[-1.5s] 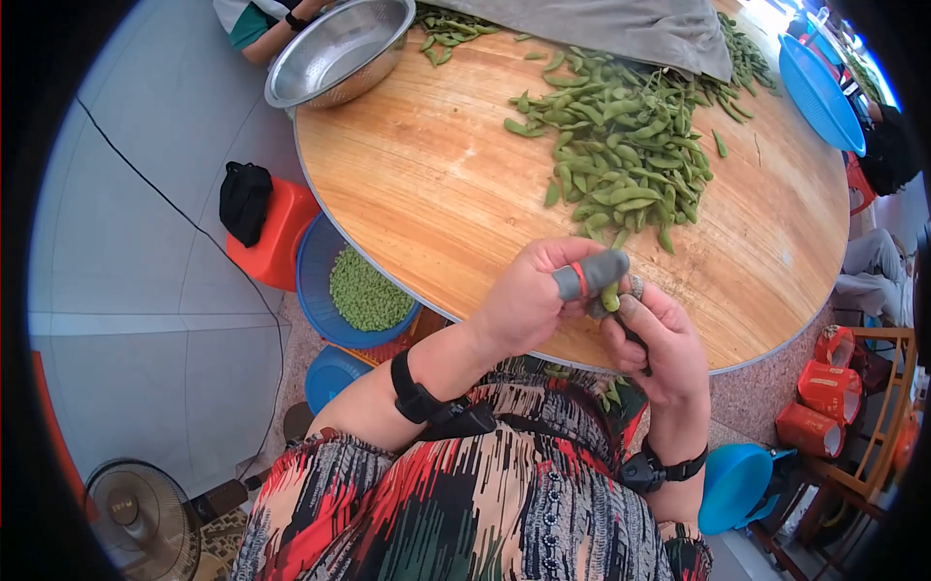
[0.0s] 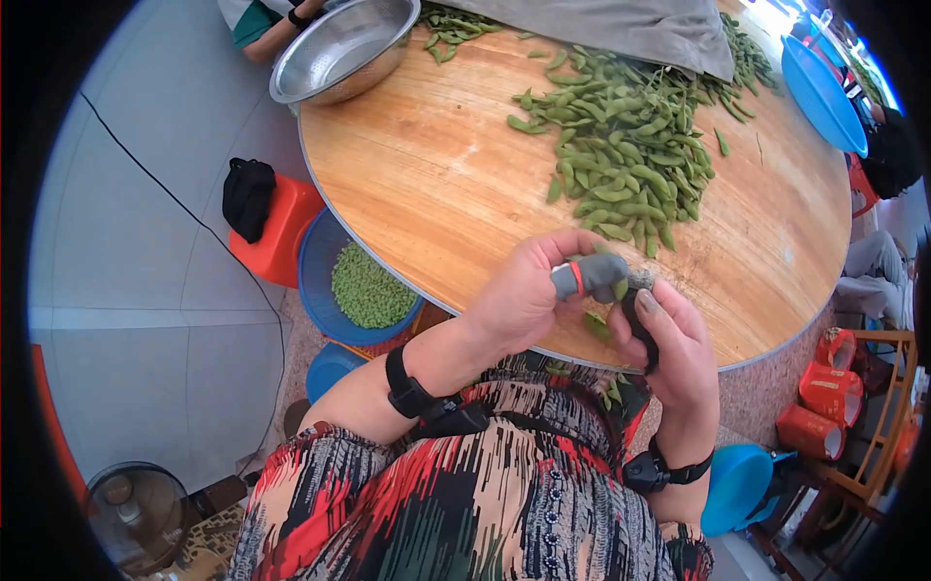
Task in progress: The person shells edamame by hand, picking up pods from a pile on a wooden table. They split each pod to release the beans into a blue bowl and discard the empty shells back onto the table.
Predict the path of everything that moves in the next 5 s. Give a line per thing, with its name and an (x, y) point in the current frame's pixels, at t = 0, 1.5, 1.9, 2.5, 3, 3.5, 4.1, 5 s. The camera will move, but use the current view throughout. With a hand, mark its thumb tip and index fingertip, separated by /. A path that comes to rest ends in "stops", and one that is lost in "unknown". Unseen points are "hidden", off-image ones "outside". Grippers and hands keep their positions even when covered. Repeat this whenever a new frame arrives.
green edamame pod: hidden (626, 266) (614, 252) (626, 254) (635, 279) (619, 315) (578, 365) hidden
handful of shelled green beans: hidden hidden (597, 249) (594, 254) (600, 278) (586, 290) (584, 276) (579, 253)
left hand: (607, 269)/(615, 258) (619, 260)/(627, 261) (642, 270)/(633, 259) (634, 273)/(632, 231) (640, 290)/(647, 269) (630, 317)/(629, 293) (575, 319)/(607, 305) (626, 263)/(632, 247)
right hand: (640, 290)/(620, 308) (645, 277)/(626, 281) (637, 279)/(630, 278) (643, 278)/(637, 268) (648, 294)/(655, 291) (631, 319)/(631, 315) unknown

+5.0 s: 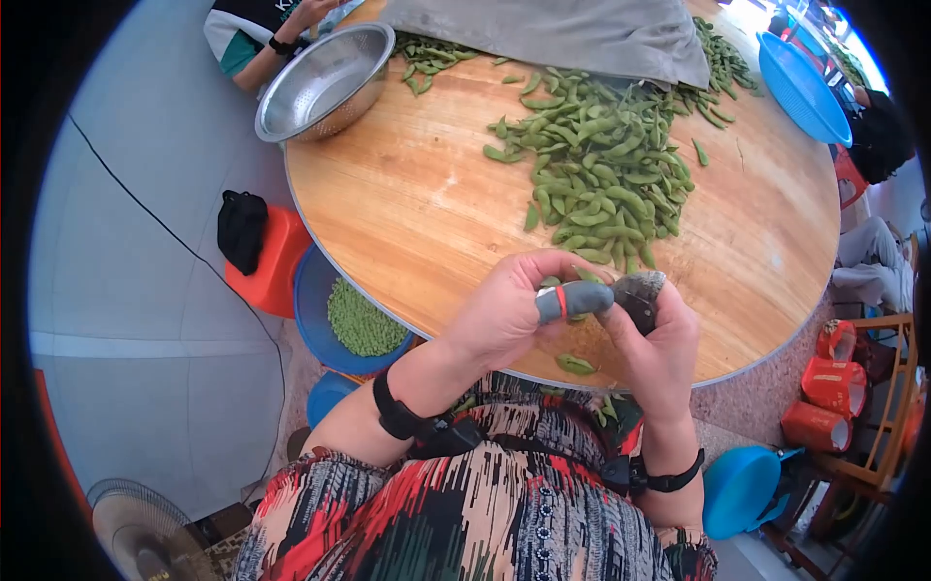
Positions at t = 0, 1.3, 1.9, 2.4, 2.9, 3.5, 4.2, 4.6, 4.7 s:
green edamame pod: (591, 280) (589, 296) (599, 348) hidden hidden hidden hidden hidden hidden
green edamame pod: hidden hidden hidden hidden (612, 308) (598, 300) (585, 294) (578, 303) (584, 305)
left hand: (597, 290)/(605, 273) (594, 312)/(606, 261) (572, 330)/(587, 311) (283, 267)/(284, 243) (615, 307)/(629, 294) (605, 304)/(585, 306) (600, 317)/(602, 291) (592, 316)/(600, 283) (594, 323)/(607, 287)
right hand: (601, 306)/(614, 297) (627, 304)/(620, 292) (610, 315)/(602, 322) (602, 275)/(615, 267) (633, 316)/(619, 318) (615, 320)/(601, 341) (607, 319)/(602, 321) (605, 318)/(607, 304) (607, 315)/(607, 300)

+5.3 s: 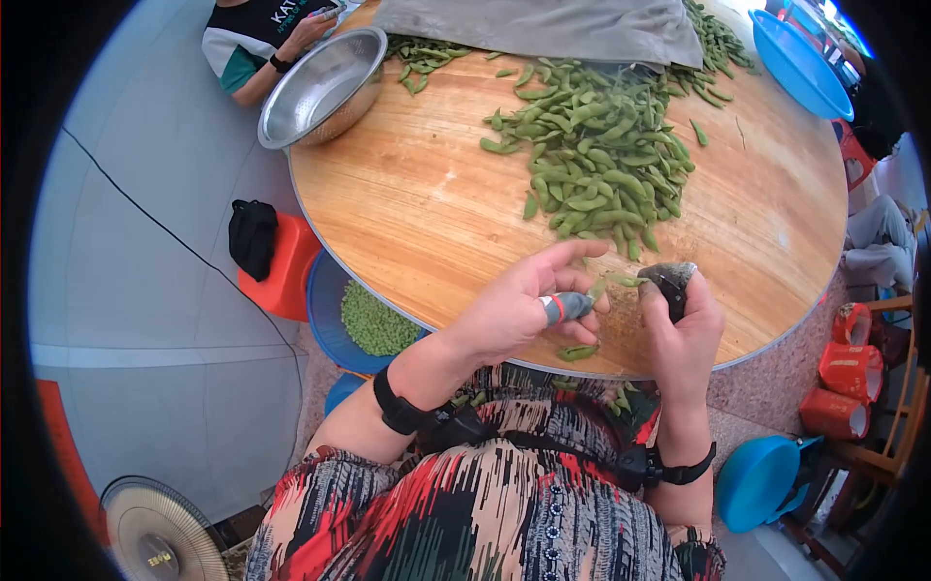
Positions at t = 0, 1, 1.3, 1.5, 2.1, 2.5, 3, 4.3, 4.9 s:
green edamame pod: (598, 289) (561, 354) hidden hidden hidden hidden hidden hidden hidden
green edamame pod: hidden hidden hidden (603, 241) (617, 286) (597, 291) (598, 313) hidden hidden
left hand: (593, 299)/(606, 252) (522, 275)/(539, 262) (494, 250)/(512, 234) (527, 267)/(537, 247) (594, 281)/(612, 260) (595, 272)/(600, 266) (577, 300)/(588, 292) (574, 286)/(581, 260) (593, 300)/(607, 258)
right hand: (651, 289)/(652, 280) (581, 344)/(576, 344) (614, 247)/(622, 234) (604, 246)/(616, 244) (629, 286)/(622, 280) (627, 297)/(608, 320) (611, 306)/(596, 310) (615, 260)/(628, 263) (618, 264)/(611, 272)

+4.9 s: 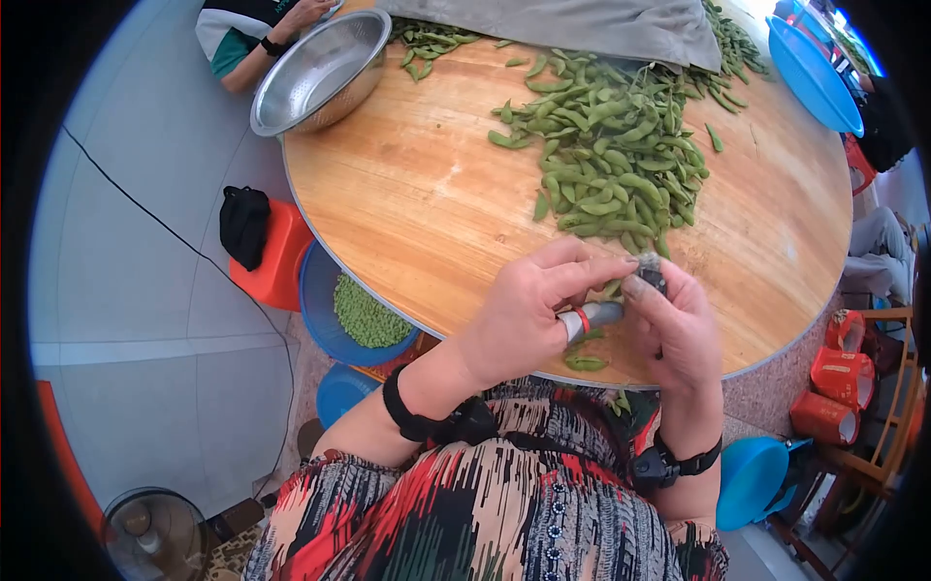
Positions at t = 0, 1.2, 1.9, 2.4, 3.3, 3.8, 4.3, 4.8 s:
green edamame pod: (612, 288) (602, 311) hidden hidden hidden hidden hidden hidden
green edamame pod: hidden hidden hidden hidden (614, 337) (603, 305) (607, 313) (621, 279)
left hand: (608, 312)/(626, 270) (605, 326)/(611, 303) (550, 270)/(562, 267) (617, 333)/(624, 308) (601, 319)/(614, 309) (588, 281)/(599, 278) (596, 290)/(604, 298) (595, 279)/(603, 269)
right hand: (637, 278)/(628, 284) (611, 321)/(596, 319) (593, 288)/(604, 268) (659, 278)/(671, 272) (629, 330)/(615, 340) (608, 316)/(592, 329) (614, 312)/(602, 334) (627, 296)/(608, 310)

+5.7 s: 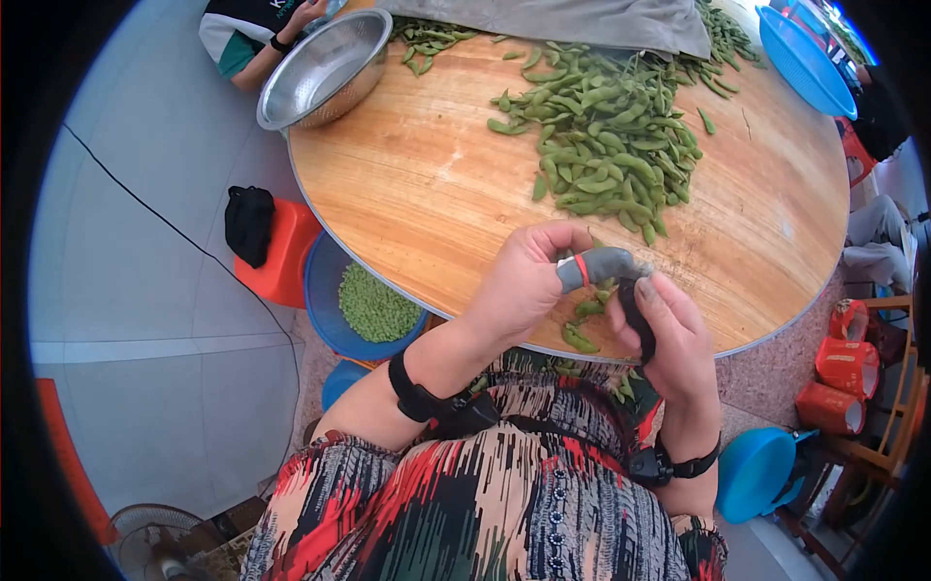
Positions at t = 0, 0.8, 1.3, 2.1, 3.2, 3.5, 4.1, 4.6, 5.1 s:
green edamame pod: (604, 264) (616, 257) (631, 270) (644, 334) hidden hidden hidden hidden hidden
green edamame pod: hidden hidden hidden hidden (629, 266) (621, 261) (614, 242) (620, 253) (642, 263)
handful of shelled green beans: hidden (593, 262) (594, 266) hidden (585, 241) (580, 246) (591, 246) (593, 268) hidden
left hand: (618, 264)/(609, 265) (637, 279)/(631, 265) (628, 283)/(641, 240) (597, 276)/(606, 263) (630, 243)/(630, 233) (623, 247)/(620, 240) (637, 270)/(634, 243) (616, 277)/(627, 231) (628, 286)/(650, 244)
right hand: (644, 281)/(620, 290) (632, 285)/(624, 288) (658, 259)/(648, 265) (660, 321)/(648, 336) (653, 281)/(634, 294) (644, 280)/(631, 293) (639, 269)/(628, 270) (633, 262)/(634, 255) (644, 271)/(643, 266)

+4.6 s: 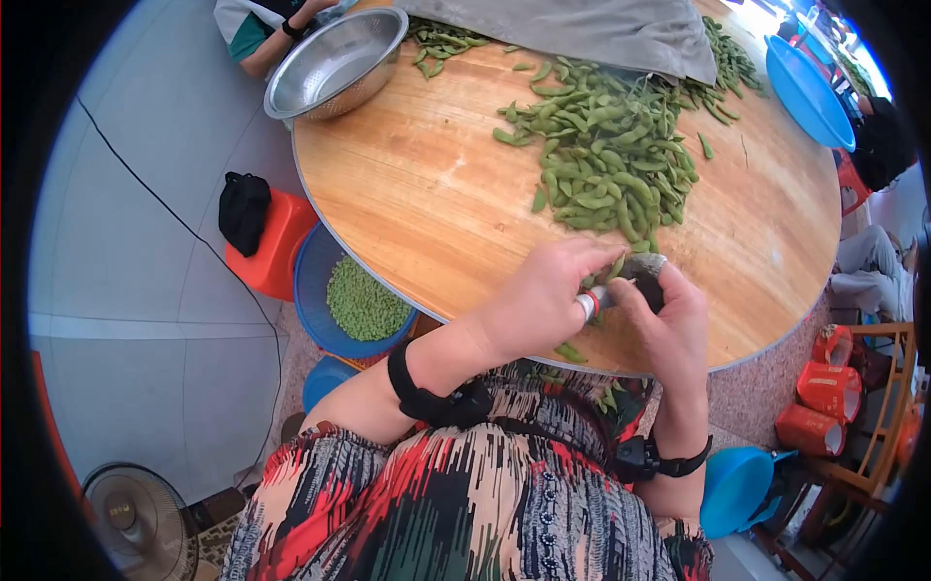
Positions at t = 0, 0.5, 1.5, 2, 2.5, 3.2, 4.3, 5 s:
green edamame pod: (615, 269) (636, 280) (615, 300) hidden hidden hidden hidden hidden
green edamame pod: hidden hidden hidden (629, 238) (621, 273) (624, 275) hidden hidden
green edamame pod: hidden hidden hidden hidden hidden hidden (625, 263) (622, 290)
handful of shelled green beans: (588, 282) hidden hidden (560, 268) (566, 272) (576, 277) (583, 262) hidden
left hand: (609, 292)/(623, 248) (621, 301)/(645, 262) (622, 290)/(628, 277) (601, 279)/(606, 267) (610, 263)/(615, 250) (618, 291)/(620, 267) (621, 282)/(628, 259) (606, 284)/(616, 276)
right hand: (627, 278)/(628, 272) (637, 288)/(636, 283) (629, 284)/(637, 286) (642, 259)/(654, 249) (633, 289)/(617, 296) (622, 293)/(620, 289) (674, 276)/(656, 276) (635, 300)/(619, 297)

